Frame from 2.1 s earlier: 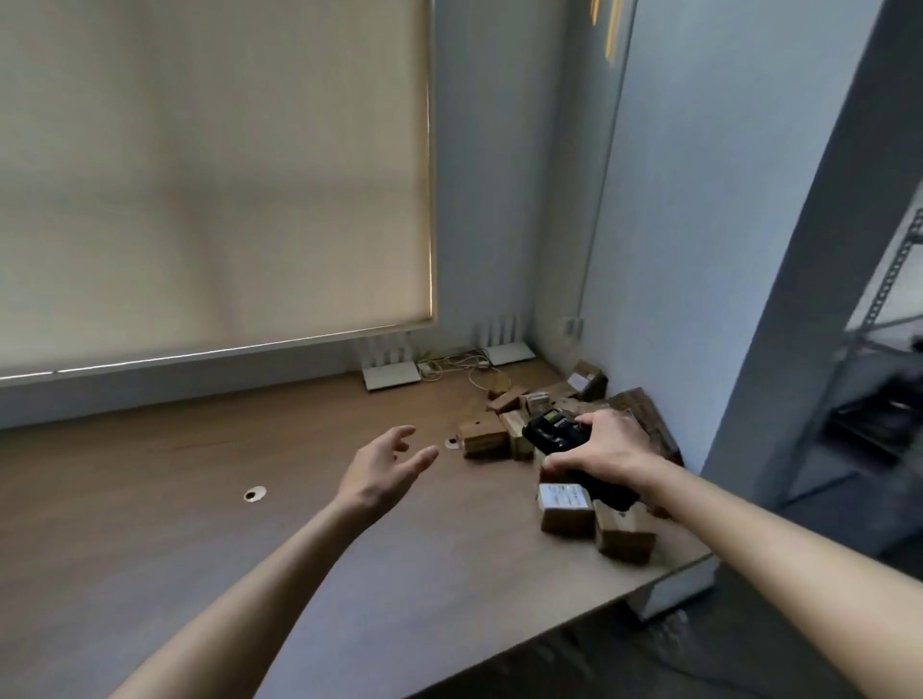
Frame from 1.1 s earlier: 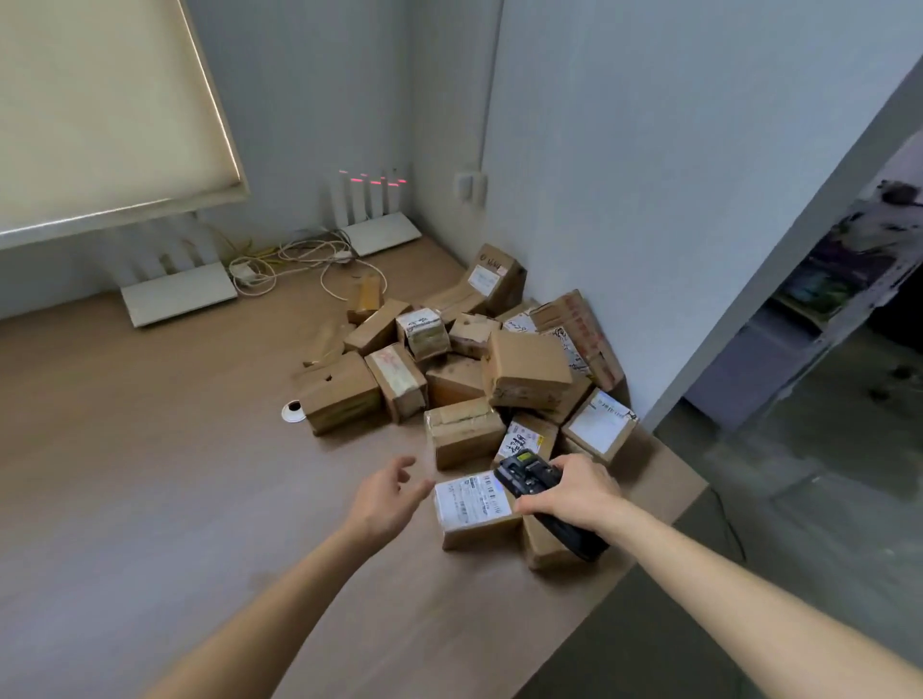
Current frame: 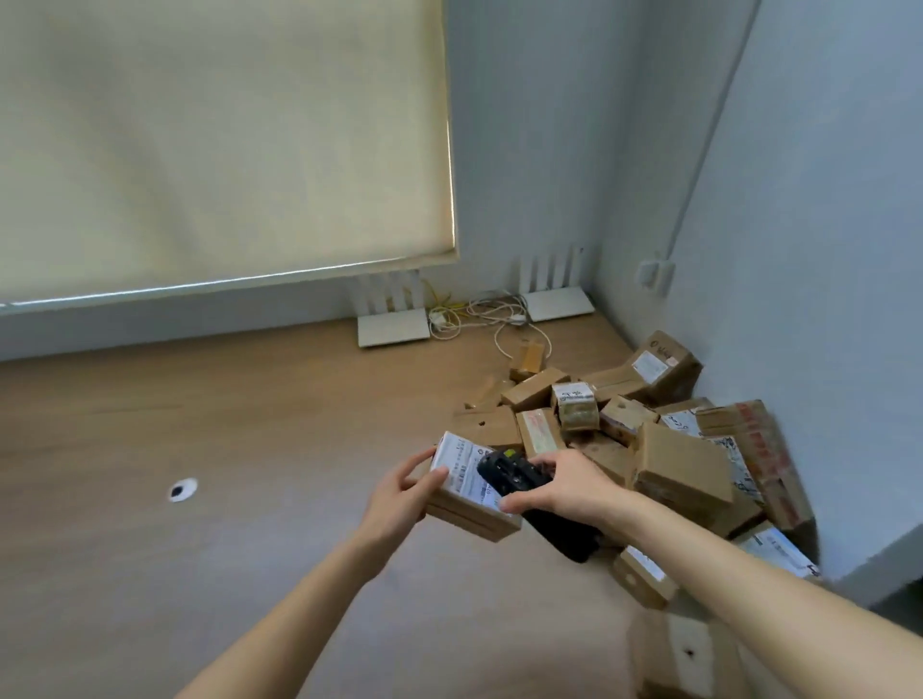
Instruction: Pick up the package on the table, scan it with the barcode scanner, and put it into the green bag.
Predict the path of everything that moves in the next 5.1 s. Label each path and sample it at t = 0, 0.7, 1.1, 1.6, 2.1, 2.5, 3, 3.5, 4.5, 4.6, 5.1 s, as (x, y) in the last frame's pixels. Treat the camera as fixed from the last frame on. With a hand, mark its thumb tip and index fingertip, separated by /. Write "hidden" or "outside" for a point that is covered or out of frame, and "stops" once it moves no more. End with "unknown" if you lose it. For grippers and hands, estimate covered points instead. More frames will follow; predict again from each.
black barcode scanner: (537, 503) outside outside outside hidden hidden hidden hidden outside outside outside
cardboard box with large printed label: (473, 487) outside hidden hidden hidden hidden hidden hidden hidden hidden hidden
left hand: (445, 468)/(444, 448) outside unknown
right hand: (494, 503)/(517, 473) outside outside unknown

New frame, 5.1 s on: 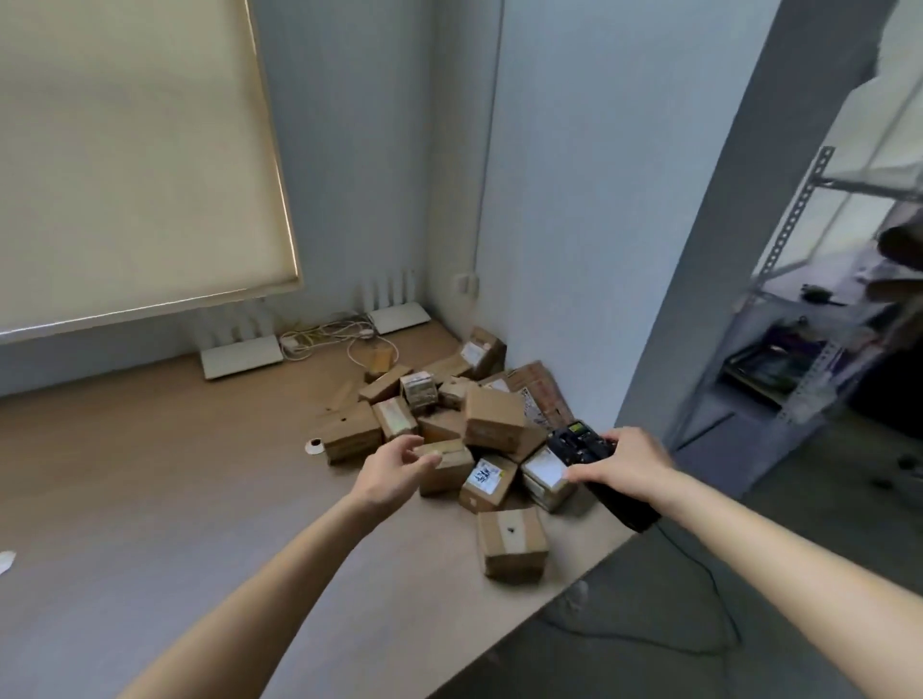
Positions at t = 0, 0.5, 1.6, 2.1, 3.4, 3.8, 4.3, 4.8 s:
black barcode scanner: (600, 473) (565, 507) (488, 403) (278, 424) outside hidden hidden hidden
taped cardboard box with peeling label: (512, 543) (512, 543) (436, 419) (147, 442) hidden hidden hidden hidden
left hand: (441, 451)/(425, 440) (485, 487)/(472, 488) (405, 409)/(395, 411) (94, 467)/(64, 445) unknown
right hand: (559, 476)/(585, 463) (536, 506)/(559, 501) (463, 395)/(466, 382) (221, 442)/(248, 389) unknown

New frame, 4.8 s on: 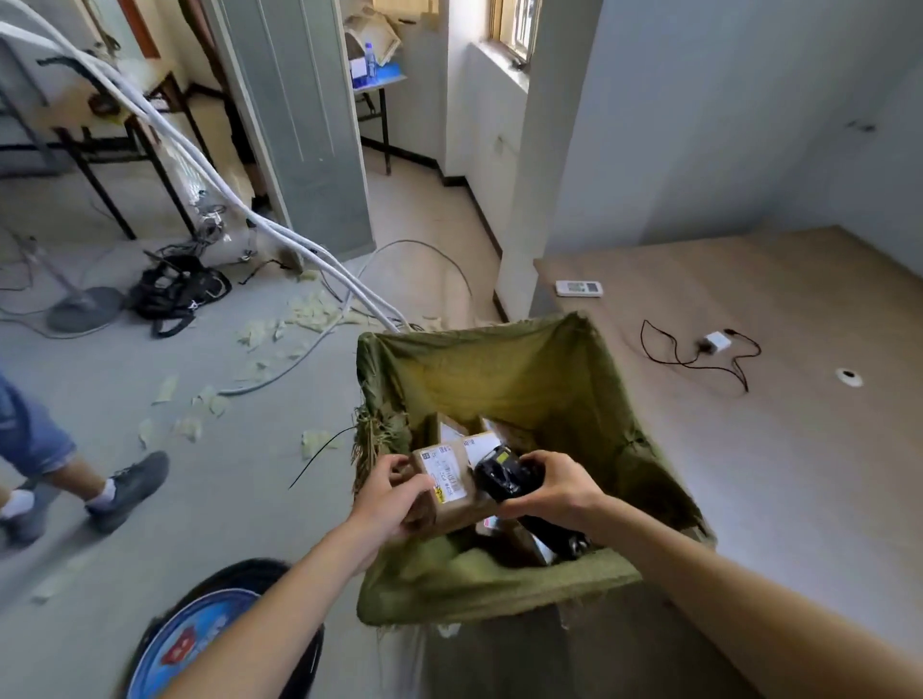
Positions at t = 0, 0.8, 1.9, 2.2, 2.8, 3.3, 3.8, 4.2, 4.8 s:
black barcode scanner: (525, 494) (662, 461) hidden hidden hidden hidden hidden hidden hidden
taped cardboard box with peeling label: (450, 483) (459, 526) stops
left hand: (431, 480)/(414, 463) (546, 425)/(531, 390) unknown
right hand: (492, 517)/(509, 474) (632, 485)/(647, 440) unknown

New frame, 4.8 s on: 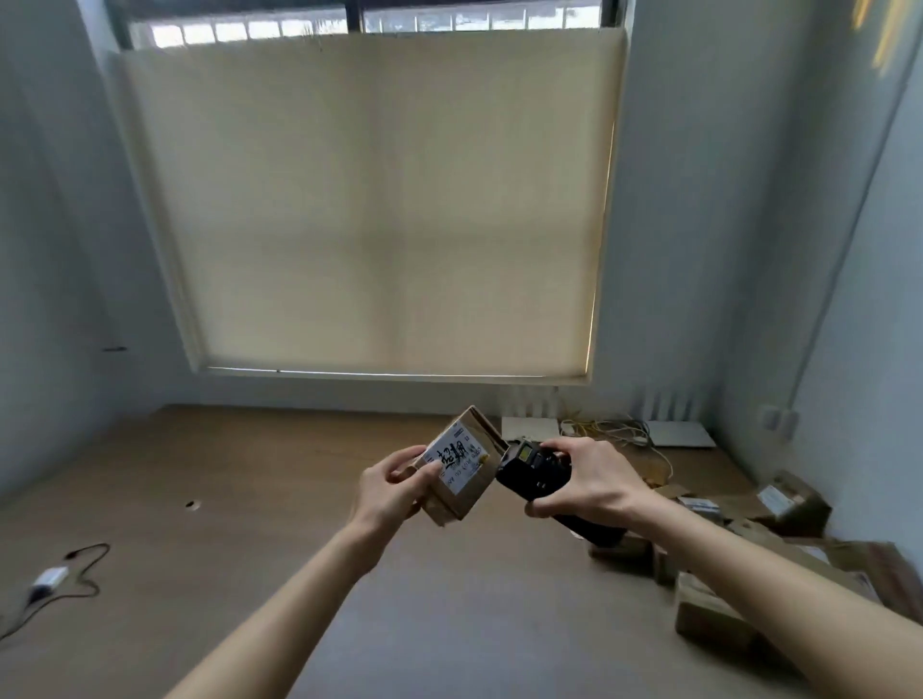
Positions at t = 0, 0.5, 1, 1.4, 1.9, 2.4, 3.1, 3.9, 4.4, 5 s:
black barcode scanner: (555, 490) (467, 475) (403, 482) (267, 522) outside outside outside (517, 596) outside outside
small cardboard box with handwritten label: (460, 463) (357, 445) (287, 463) (138, 526) outside outside outside hidden hidden hidden
left hand: (440, 470)/(436, 456) (333, 450)/(324, 437) (257, 468)/(251, 456) (96, 546)/(85, 535) outside outside outside (359, 547)/(353, 517) (716, 587)/(690, 561) (836, 602)/(811, 591)
right hand: (528, 512)/(531, 455) (445, 504)/(451, 460) (372, 513)/(384, 472) (226, 555)/(246, 509) outside outside outside (470, 605)/(505, 566) outside outside

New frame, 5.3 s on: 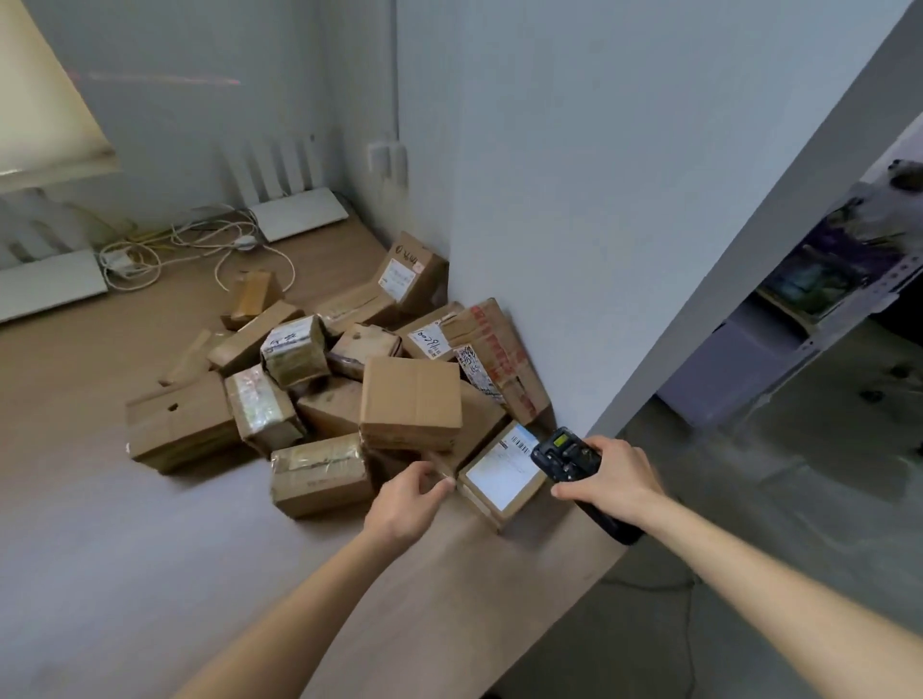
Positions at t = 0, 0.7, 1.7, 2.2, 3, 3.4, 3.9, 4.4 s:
black barcode scanner: (584, 483) (561, 485) hidden hidden hidden hidden hidden hidden
left hand: (453, 476)/(432, 464) (484, 500)/(458, 480) unknown
right hand: (551, 496)/(568, 461) (532, 495)/(542, 458) unknown

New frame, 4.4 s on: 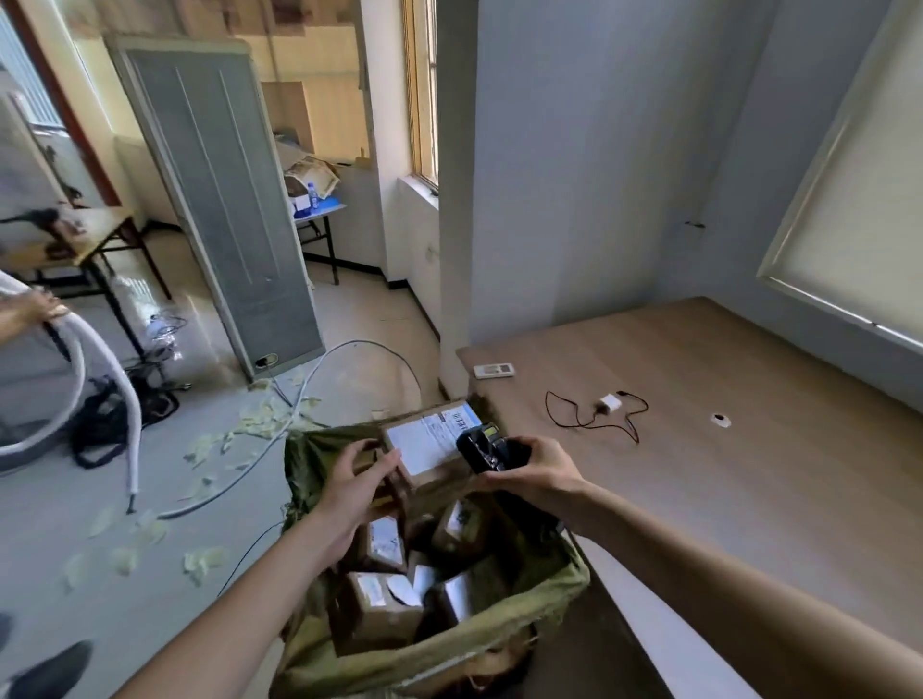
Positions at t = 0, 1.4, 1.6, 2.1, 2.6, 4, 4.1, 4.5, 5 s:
black barcode scanner: (508, 476) (905, 556) outside hidden hidden hidden hidden hidden hidden
left hand: (398, 453)/(379, 443) (713, 420)/(706, 402) outside unknown
right hand: (471, 485)/(487, 459) (841, 541)/(880, 524) outside unknown

